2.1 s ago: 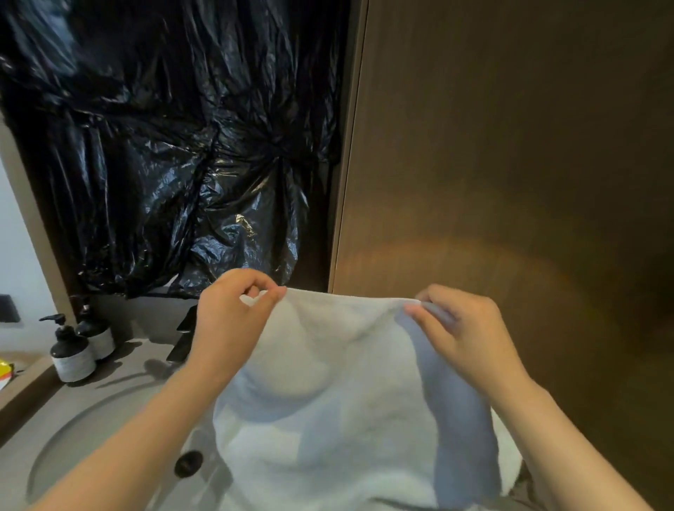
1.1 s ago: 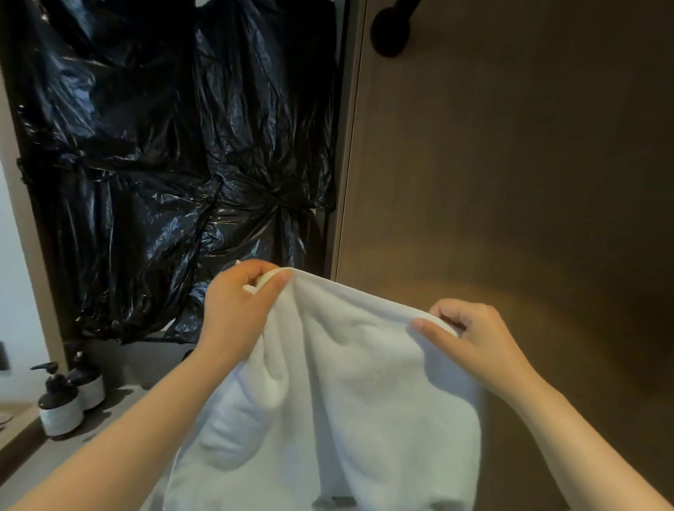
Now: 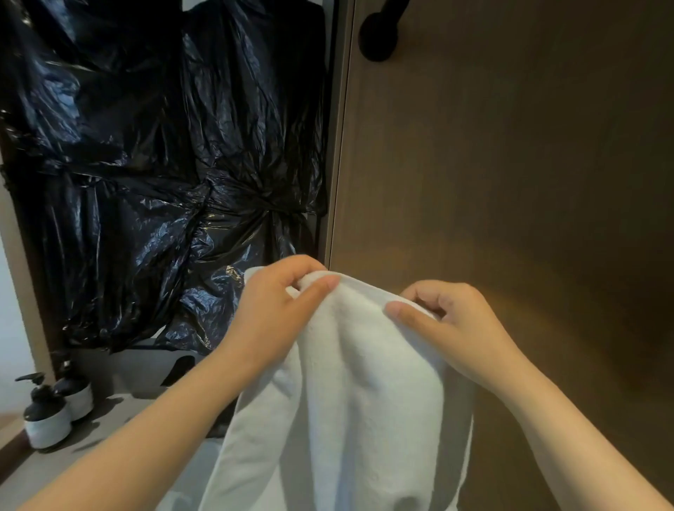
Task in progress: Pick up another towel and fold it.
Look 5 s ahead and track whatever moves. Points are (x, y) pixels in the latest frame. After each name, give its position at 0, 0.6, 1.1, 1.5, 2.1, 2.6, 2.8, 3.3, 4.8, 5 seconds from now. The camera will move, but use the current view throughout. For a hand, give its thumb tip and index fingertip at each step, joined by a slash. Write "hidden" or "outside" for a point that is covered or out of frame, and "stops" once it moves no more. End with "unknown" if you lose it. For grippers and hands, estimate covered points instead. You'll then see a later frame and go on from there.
white hand towel: (348, 400) (353, 393) (382, 418) (383, 419) (361, 407) (379, 435) (380, 498) outside outside outside
left hand: (333, 276)/(332, 290) (284, 246)/(287, 256) (367, 316)/(363, 287) (363, 314)/(357, 330) (323, 286)/(322, 308) (363, 319)/(360, 324) (350, 407)/(338, 413) (318, 486)/(320, 480) (319, 494)/(329, 482) (307, 455)/(316, 440)
right hand: (385, 303)/(396, 324) (434, 318)/(455, 343) (394, 292)/(414, 326) (389, 305)/(403, 325) (452, 316)/(446, 323) (438, 329)/(425, 338) (427, 428)/(421, 450) outside/(366, 491) (368, 508)/outside (400, 493)/outside

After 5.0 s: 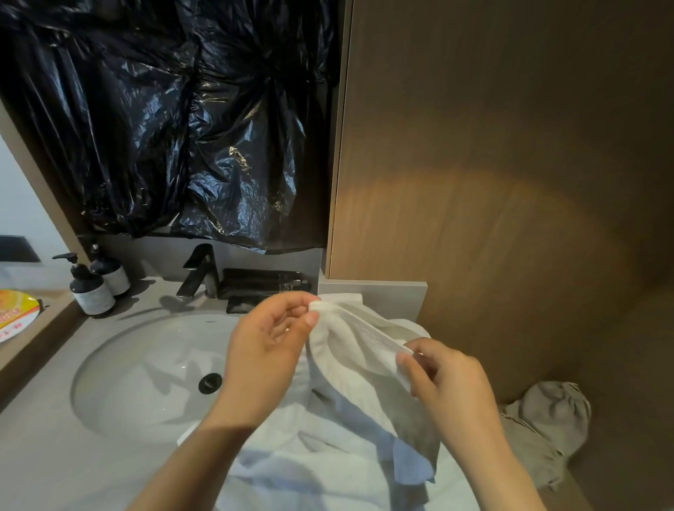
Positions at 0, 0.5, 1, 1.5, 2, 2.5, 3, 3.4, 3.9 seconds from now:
white hand towel: (358, 390) (337, 363) (335, 316) (364, 286) (389, 223) (391, 216) (376, 258) (356, 299) (371, 324)
left hand: (312, 315)/(321, 303) (292, 249)/(300, 238) (266, 156)/(274, 151) (265, 126)/(275, 115) (246, 63)/(251, 56) (251, 50)/(256, 44) (309, 85)/(319, 74) (377, 203)/(384, 190) (373, 265)/(371, 250)
right hand: (400, 351)/(400, 368) (436, 324)/(430, 326) (443, 240)/(450, 282) (460, 241)/(500, 265) (510, 98)/(520, 80) (524, 76)/(537, 94) (493, 151)/(504, 164) (407, 216)/(396, 195) (402, 245)/(392, 258)

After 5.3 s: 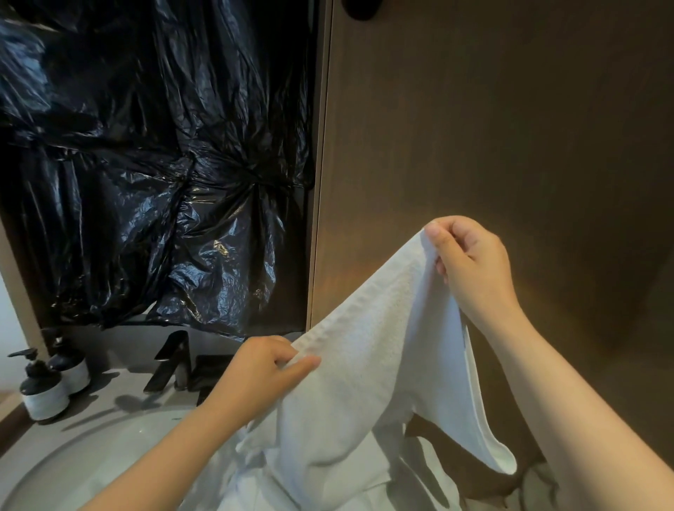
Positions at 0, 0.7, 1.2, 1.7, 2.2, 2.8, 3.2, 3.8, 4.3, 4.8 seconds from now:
white hand towel: (379, 374) (381, 337) (387, 341) (375, 346) (370, 363) (338, 397) (343, 462) (339, 493) (343, 492) (352, 453)
left hand: (318, 356)/(272, 375) (303, 294)/(257, 312) (294, 310)/(257, 328) (269, 264)/(240, 288) (274, 255)/(263, 250) (346, 315)/(324, 329) (369, 370)/(351, 384) (339, 440)/(333, 421) (344, 440)/(337, 430) (324, 441)/(322, 451)
right hand: (432, 222)/(421, 234) (478, 188)/(462, 207) (493, 198)/(478, 224) (501, 215)/(487, 241) (505, 243)/(493, 262) (415, 318)/(409, 304) (363, 400)/(354, 393) (356, 410)/(348, 402) (356, 409)/(346, 405) (390, 353)/(380, 346)

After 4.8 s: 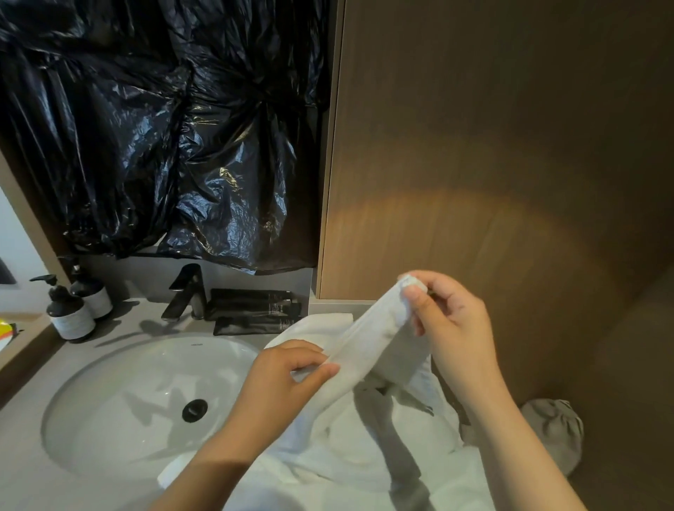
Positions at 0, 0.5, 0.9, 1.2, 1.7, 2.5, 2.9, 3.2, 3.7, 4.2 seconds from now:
white hand towel: (363, 379) (400, 323) (410, 282) (373, 268) (392, 258) (373, 364) (372, 373) (370, 374) (369, 383) (364, 391)
left hand: (335, 368)/(333, 376) (299, 330)/(301, 338) (267, 240)/(266, 252) (256, 167)/(247, 160) (264, 141)/(259, 143) (289, 248)/(288, 260) (297, 276)/(297, 288) (274, 271)/(273, 288) (355, 317)/(358, 314) (349, 341)/(355, 326)
right hand: (409, 285)/(398, 277) (481, 177)/(465, 176) (523, 139)/(502, 149) (538, 137)/(520, 153) (571, 133)/(549, 157) (504, 268)/(501, 287) (489, 281)/(481, 301) (501, 280)/(492, 300) (405, 311)/(411, 328) (393, 344)/(376, 301)

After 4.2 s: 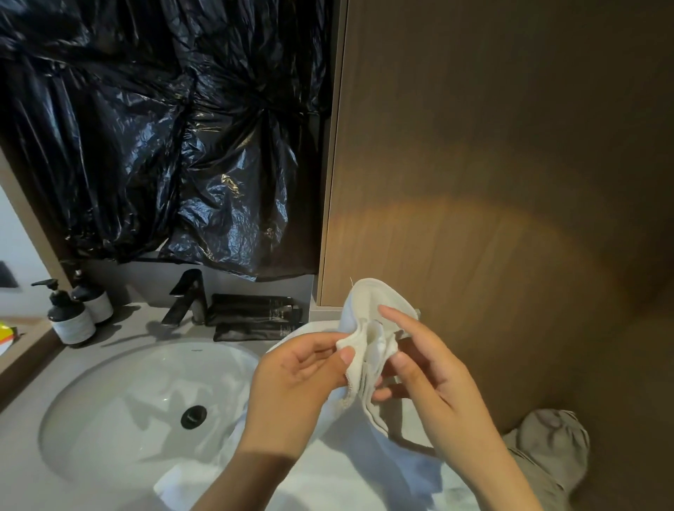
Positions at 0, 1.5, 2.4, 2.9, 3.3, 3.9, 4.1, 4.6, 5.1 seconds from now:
white hand towel: (363, 406) (356, 398) (326, 302) (328, 322) (332, 322) (334, 314) (343, 309) (336, 339) (354, 334)
left hand: (348, 353)/(354, 338) (324, 348)/(328, 321) (309, 191)/(319, 158) (306, 216)/(313, 188) (310, 217)/(317, 188) (298, 207)/(305, 177) (303, 203)/(311, 174) (312, 234)/(321, 211) (317, 235)/(326, 211)
right hand: (393, 358)/(376, 313) (372, 391)/(382, 373) (383, 248)/(378, 261) (393, 287)/(380, 297) (388, 285)/(384, 297) (414, 270)/(423, 258) (424, 245)/(424, 227) (415, 318)/(417, 316) (442, 280)/(443, 269)

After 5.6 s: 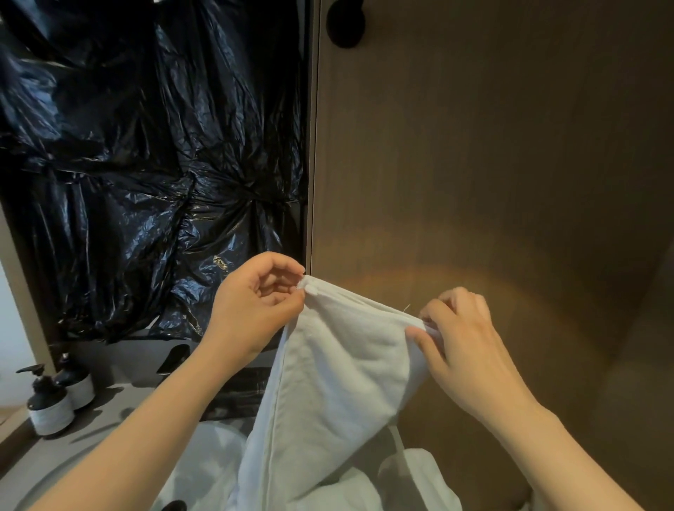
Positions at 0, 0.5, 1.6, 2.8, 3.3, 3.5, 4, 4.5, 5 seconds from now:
white hand towel: (332, 390) (335, 398) (318, 390) outside outside outside outside stops
left hand: (300, 294)/(306, 271) (312, 293)/(314, 272) (295, 342)/(296, 332) (365, 496)/(363, 481) outside outside outside outside outside
right hand: (406, 331)/(412, 326) (372, 326)/(393, 332) (338, 263)/(352, 291) (470, 494)/outside outside/(340, 508) outside outside (288, 503)/outside outside

